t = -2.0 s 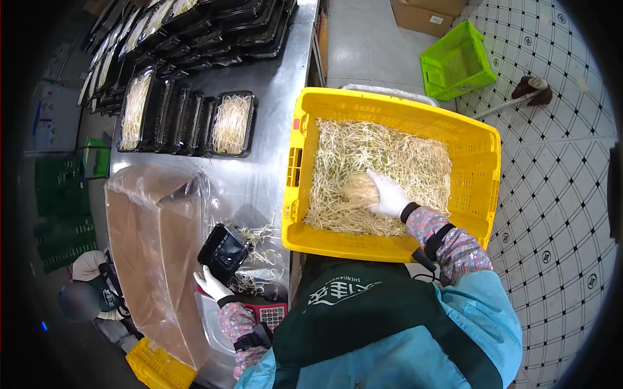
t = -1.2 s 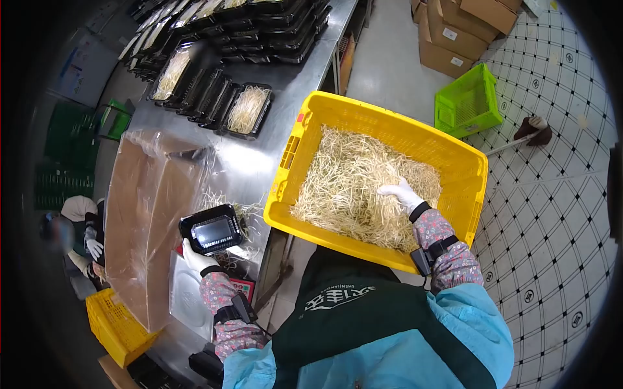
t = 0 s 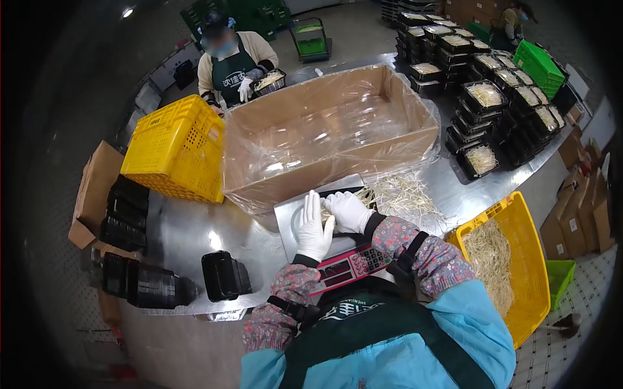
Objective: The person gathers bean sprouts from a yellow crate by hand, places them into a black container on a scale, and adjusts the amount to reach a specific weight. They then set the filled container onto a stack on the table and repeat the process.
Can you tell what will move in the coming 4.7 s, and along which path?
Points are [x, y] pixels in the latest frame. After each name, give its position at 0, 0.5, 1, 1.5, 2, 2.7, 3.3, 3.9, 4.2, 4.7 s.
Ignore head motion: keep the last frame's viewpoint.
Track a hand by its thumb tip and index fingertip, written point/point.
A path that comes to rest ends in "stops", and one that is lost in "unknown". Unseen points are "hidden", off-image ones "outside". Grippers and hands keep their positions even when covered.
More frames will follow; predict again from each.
large handful of bean sprouts: [328, 210] [341, 205] stops
left hand: [331, 218]/[314, 194] [333, 212]/[330, 193] [327, 208]/[321, 189] [334, 219]/[305, 189] [344, 209]/[339, 190] [366, 204]/[353, 178] [421, 229]/[422, 189] [412, 195]/[411, 192] [426, 208]/[426, 199] [422, 203]/[421, 192]
right hand: [334, 222]/[327, 202] [371, 206]/[362, 185] [375, 161]/[372, 159] [362, 178]/[356, 164] [329, 208]/[343, 184] [370, 199]/[367, 180] [439, 224]/[430, 187] [444, 189]/[442, 185] [439, 190]/[437, 186] [441, 203]/[440, 189]

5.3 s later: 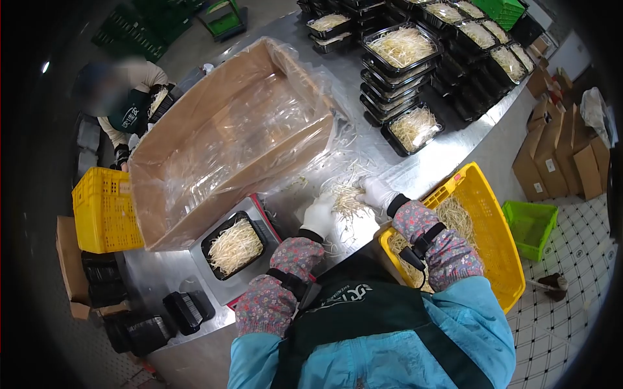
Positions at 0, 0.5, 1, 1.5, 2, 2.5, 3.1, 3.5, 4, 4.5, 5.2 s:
left hand: [334, 211]/[335, 197] [328, 254]/[328, 238] [290, 303]/[288, 289] [173, 314]/[171, 304] [182, 315]/[178, 306] [203, 269]/[187, 255] [213, 266]/[200, 251] [218, 284]/[216, 268] [324, 255]/[307, 216] [325, 215]/[322, 208] [325, 232]/[324, 217]
right hand: [356, 198]/[356, 187] [356, 205]/[356, 192] [347, 195]/[347, 180] [263, 217]/[252, 200] [230, 258]/[208, 243] [228, 266]/[211, 244] [231, 246]/[216, 216] [368, 170]/[388, 156] [331, 225]/[321, 198] [346, 209]/[342, 196] [347, 219]/[342, 195]

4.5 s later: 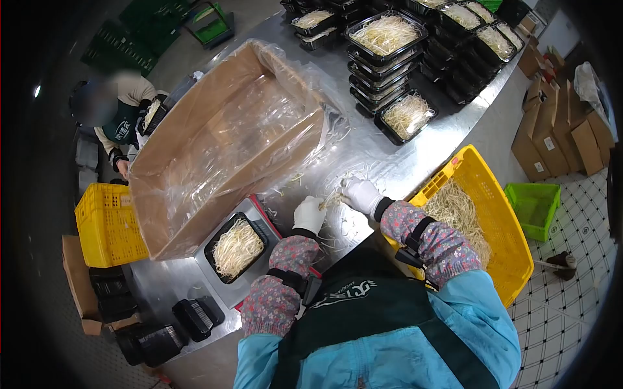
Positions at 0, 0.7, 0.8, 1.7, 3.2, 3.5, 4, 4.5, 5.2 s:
left hand: [325, 210]/[322, 203] [325, 226]/[324, 212] [324, 234]/[322, 219] [210, 307]/[206, 299] [221, 275]/[217, 267] [221, 250]/[216, 238] [241, 255]/[228, 239] [217, 264]/[191, 248] [210, 336]/[198, 331]
right hand: [345, 202]/[341, 190] [347, 212]/[340, 188] [345, 218]/[339, 193] [230, 237]/[227, 228] [245, 200]/[247, 195] [257, 209]/[260, 202] [226, 262]/[224, 230] [197, 195]/[200, 161] [287, 133]/[270, 108]

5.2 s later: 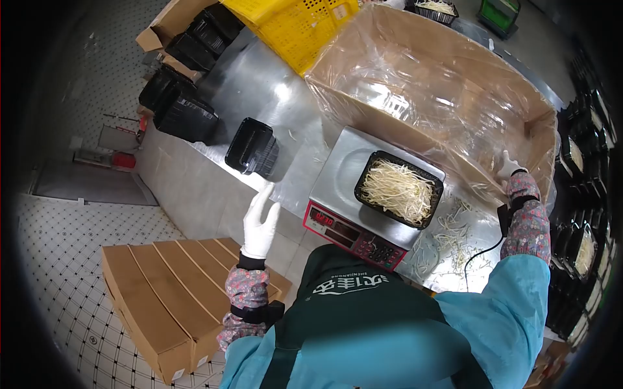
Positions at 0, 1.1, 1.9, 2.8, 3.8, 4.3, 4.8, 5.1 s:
clear plastic lid: hidden [559, 210] [456, 313] [441, 339] [446, 302] [382, 240] [308, 183] [321, 188]
small handful of bean sprouts: hidden hidden hidden hidden [428, 367] [489, 306] [464, 242] [464, 242]
left hand: [277, 207]/[271, 187] [351, 182]/[360, 157] [413, 276]/[455, 232] [458, 332]/[464, 321] [444, 301]/[449, 288] [357, 233]/[367, 219] [265, 173]/[274, 162] [279, 179]/[288, 168]
right hand: [496, 177]/[508, 149] [578, 223]/[586, 204] [432, 331]/[445, 320] [405, 358]/[408, 365] [425, 367]/[430, 366] [483, 317]/[497, 308] [469, 264]/[491, 252] [446, 255]/[470, 245]

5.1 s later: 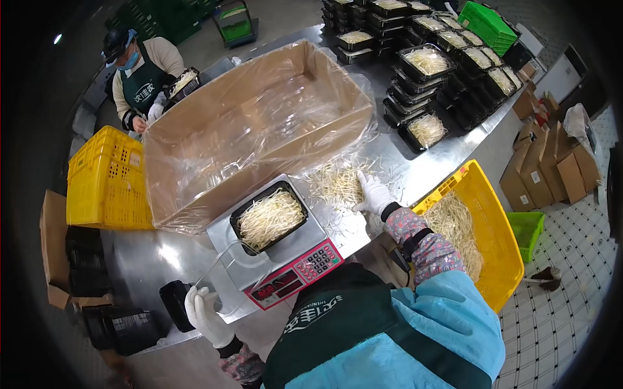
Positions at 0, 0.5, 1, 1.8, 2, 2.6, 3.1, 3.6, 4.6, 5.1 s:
clear plastic lid: [222, 275] [236, 271] [234, 280] [191, 285] [178, 275] [255, 200] [200, 230] [192, 232] [207, 256] [197, 273]
left hand: [196, 297]/[194, 287] [208, 295]/[203, 284] [214, 307]/[209, 295] [180, 323]/[177, 312] [170, 311]/[172, 298] [229, 224]/[236, 217] [177, 249]/[184, 238] [176, 262]/[183, 252] [196, 283]/[202, 276] [195, 301]/[199, 294]
right hand: [356, 204]/[360, 178] [375, 165]/[376, 164] [359, 190]/[361, 173] [349, 174]/[347, 168] [303, 190]/[296, 182] [291, 202]/[290, 196] [354, 175]/[356, 173] [347, 180]/[342, 162] [331, 176]/[336, 168] [336, 167]/[338, 164]

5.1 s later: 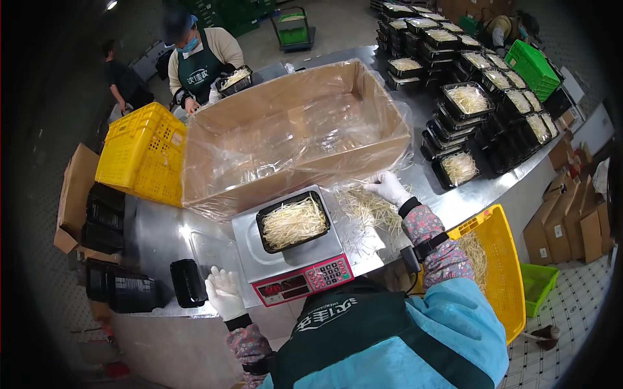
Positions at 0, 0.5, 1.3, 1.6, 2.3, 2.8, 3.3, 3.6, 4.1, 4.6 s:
clear plastic lid: [213, 257] [216, 250] [217, 258] [211, 266] [203, 266] [199, 267] [252, 237] [287, 224] [293, 221] [293, 222]
left hand: [204, 281]/[210, 276] [204, 279]/[210, 274] [206, 282]/[212, 278] [203, 292]/[208, 287] [196, 297]/[201, 290] [190, 300]/[196, 293] [210, 256]/[221, 249] [256, 228]/[254, 220] [260, 219]/[264, 216] [261, 216]/[262, 212]
right hand: [365, 188]/[368, 186] [286, 212]/[285, 205] [356, 207]/[364, 195] [361, 193]/[366, 191] [336, 187]/[337, 186] [293, 211]/[286, 202] [295, 224]/[284, 186] [314, 202]/[315, 193] [310, 199]/[308, 192] [308, 195]/[311, 197]

